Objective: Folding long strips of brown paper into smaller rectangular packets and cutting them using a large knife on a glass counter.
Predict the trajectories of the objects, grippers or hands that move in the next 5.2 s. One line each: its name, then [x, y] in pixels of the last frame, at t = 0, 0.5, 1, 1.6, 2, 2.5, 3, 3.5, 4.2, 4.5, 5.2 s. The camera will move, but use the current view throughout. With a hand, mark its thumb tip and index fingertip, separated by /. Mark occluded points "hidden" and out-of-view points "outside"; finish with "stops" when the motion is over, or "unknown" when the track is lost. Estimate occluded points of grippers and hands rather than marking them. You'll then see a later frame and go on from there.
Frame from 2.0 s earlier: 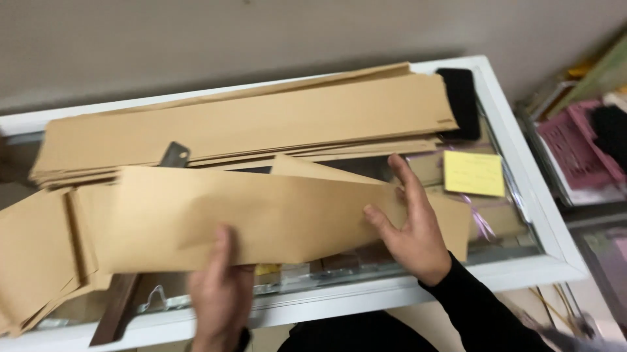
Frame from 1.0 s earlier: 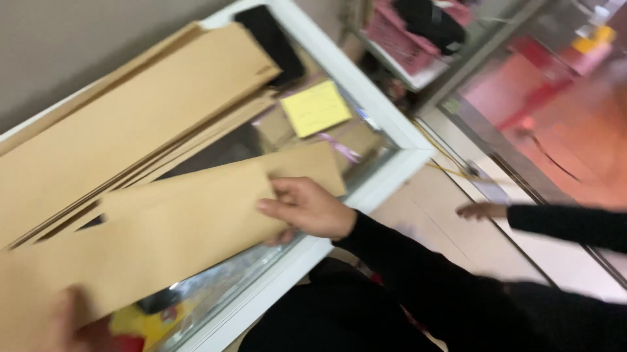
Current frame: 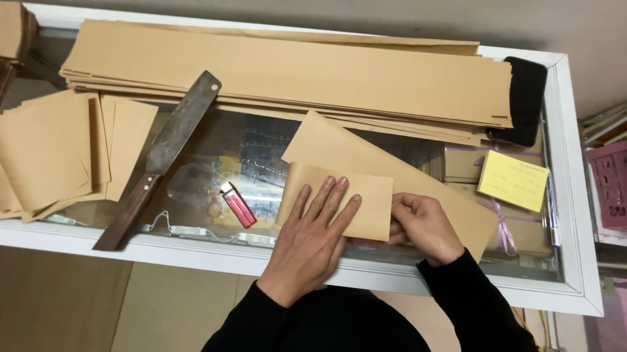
brown paper strip: [338, 202] [339, 203] [337, 205] [337, 204] [336, 205] [335, 204] [323, 206] stops
red lighter: [238, 205] [238, 205] [238, 205] [238, 205] [238, 205] [238, 205] [238, 205] [238, 205] [253, 191] [276, 191] [277, 162]
left hand: [344, 234]/[360, 196] [361, 238]/[352, 189] [301, 219]/[298, 182] [302, 217]/[300, 183] [301, 216]/[300, 184] [299, 219]/[299, 186] [298, 218]/[299, 190] [276, 219]/[274, 182] [262, 204]/[254, 184] [272, 199]/[275, 184] [274, 174]/[271, 158]
right hand: [388, 202]/[377, 209] [378, 203]/[386, 216] [381, 205]/[387, 219] [381, 206]/[388, 218] [381, 205]/[388, 218] [381, 205]/[390, 218] [324, 201]/[322, 188] [294, 212]/[295, 190] [277, 240]/[280, 205] stops

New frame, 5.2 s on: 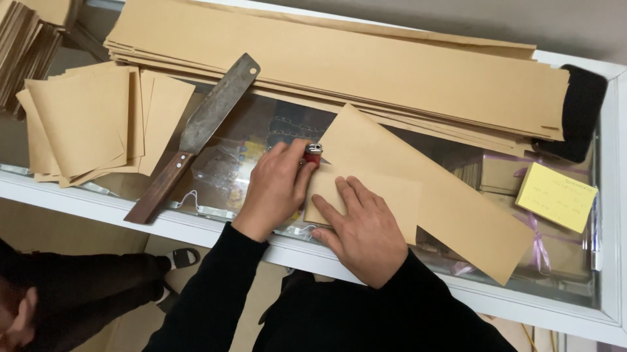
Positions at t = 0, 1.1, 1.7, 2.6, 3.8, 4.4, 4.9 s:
brown paper strip: [362, 201] [364, 203] [363, 204] [370, 199] [409, 179] [417, 173] [380, 190]
large knife with wooden handle: [195, 139] [195, 139] [195, 139] [195, 139] [217, 149] [265, 190] [303, 177]
red lighter: [312, 154] [295, 222] [288, 219] [276, 211] [262, 211] stops
left hand: [312, 167]/[311, 150] [296, 229]/[298, 214] [292, 230]/[293, 208] [304, 209]/[285, 164] [217, 181]/[191, 148] [255, 214]/[237, 191] [300, 201]/[278, 176]
right hand: [310, 232]/[314, 197] [317, 235]/[318, 199] [321, 240]/[326, 195] [382, 199]/[387, 199] [413, 188]/[403, 194] [419, 182]/[411, 190] [386, 206]/[378, 199]

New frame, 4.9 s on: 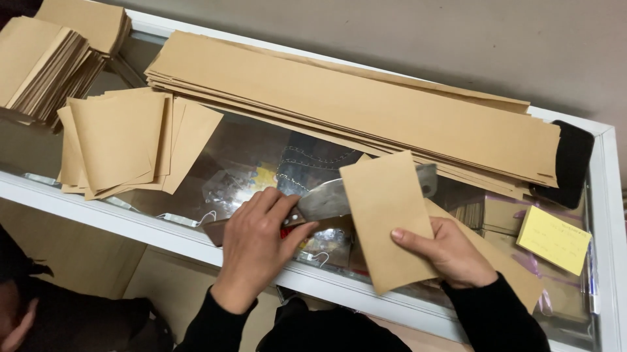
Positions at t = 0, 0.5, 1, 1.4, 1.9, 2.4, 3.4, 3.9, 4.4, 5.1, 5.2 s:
brown paper strip: [390, 221] [389, 231] [399, 232] [400, 233] [395, 235] [395, 236] [391, 241] [384, 249] [391, 245] [359, 201] [342, 197]
large knife with wooden handle: [318, 203] [327, 201] [311, 209] [303, 212] [318, 211] [308, 215] [315, 212] [320, 209] [246, 172] [241, 164] [241, 164]
left hand: [317, 226]/[296, 201] [324, 223]/[304, 200] [306, 229]/[291, 203] [299, 233]/[284, 207] [313, 230]/[297, 202] [305, 234]/[290, 208] [313, 233]/[297, 205] [316, 230]/[301, 200] [251, 195]/[229, 170] [335, 233]/[292, 174] [307, 217]/[279, 171]
right hand: [395, 236]/[387, 230] [395, 244]/[385, 241] [408, 243]/[400, 240] [407, 244]/[396, 237] [403, 246]/[391, 241] [404, 246]/[392, 243] [400, 252]/[388, 249] [397, 260]/[381, 251] [398, 256]/[392, 255] [360, 217]/[346, 218] [352, 222]/[355, 233]

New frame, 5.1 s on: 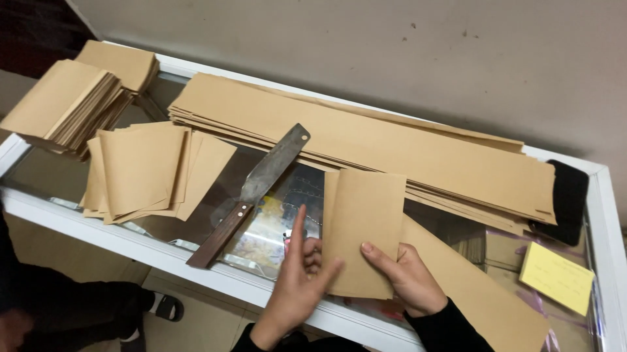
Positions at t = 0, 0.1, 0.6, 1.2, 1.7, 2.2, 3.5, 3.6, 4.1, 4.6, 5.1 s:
brown paper strip: [362, 233] [346, 228] [153, 166] stops
brown paper strip: [453, 277] [453, 277] [405, 261] [450, 279] [422, 268] [373, 247] [410, 253] [408, 252] [413, 247] stops
left hand: [339, 263]/[299, 205] [313, 246]/[287, 202] [135, 180]/[88, 166] [286, 245]/[279, 223] [346, 258]/[337, 238] [288, 207]/[287, 208] [426, 320]/[410, 258] [424, 315]/[410, 256] [350, 269]/[355, 234] stops
right hand: [363, 248]/[350, 249] [355, 253]/[358, 264] [403, 239]/[414, 219] [405, 258]/[430, 224] [423, 242]/[423, 234] [429, 283]/[430, 278] [420, 273]/[424, 284] [420, 273]/[426, 283] [423, 273]/[431, 285] stops

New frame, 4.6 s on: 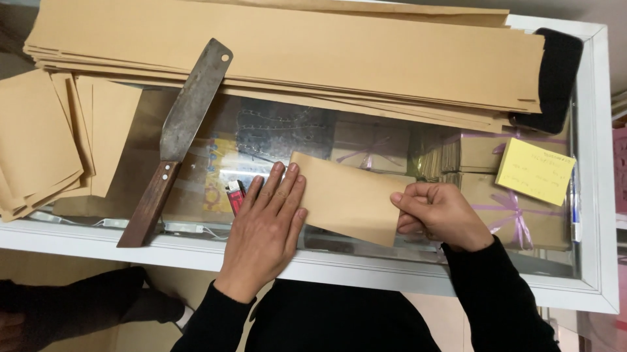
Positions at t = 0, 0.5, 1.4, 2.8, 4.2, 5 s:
red lighter: [236, 198] [236, 198] [236, 198] [222, 202] [278, 139] [259, 215]
left hand: [306, 213]/[305, 175] [305, 212]/[304, 175] [303, 212]/[306, 176] [241, 200]/[221, 172] [284, 150]/[287, 131] [267, 217]/[271, 199]
right hand: [393, 196]/[400, 209] [393, 196]/[401, 210] [396, 183]/[398, 189] [292, 205]/[297, 179] [285, 215]/[291, 186] [283, 219]/[293, 188]

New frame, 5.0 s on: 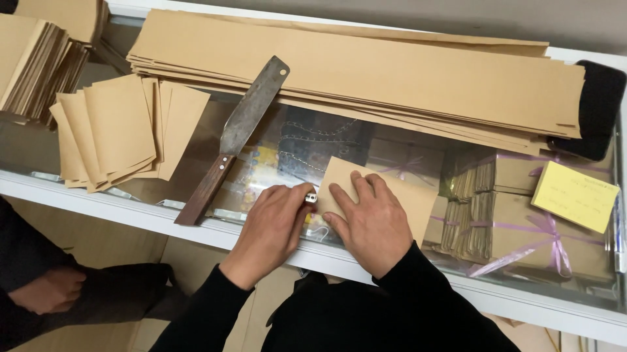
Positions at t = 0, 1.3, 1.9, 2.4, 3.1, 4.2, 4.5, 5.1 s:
brown paper strip: [377, 202] [371, 209] [401, 184] [429, 177] [440, 177] [395, 197] [400, 200] [408, 204]
large knife with wooden handle: [233, 141] [233, 141] [233, 145] [247, 148] [287, 185] [328, 174] [326, 180] [302, 195]
red lighter: [310, 199] [273, 210] [273, 210] [273, 210] [273, 210] hidden hidden hidden
left hand: [310, 209]/[315, 194] [327, 195]/[327, 206] [242, 165]/[217, 140] [250, 176]/[227, 150] [281, 210]/[262, 186] [319, 203]/[304, 179] [317, 210]/[303, 184] [295, 222]/[279, 194]
right hand: [323, 215]/[333, 189] [409, 211]/[416, 192] [411, 199]/[401, 200] [438, 187]/[423, 192] [448, 187]/[433, 192] [400, 208]/[407, 215] [407, 210]/[416, 217] [419, 216]/[410, 217]

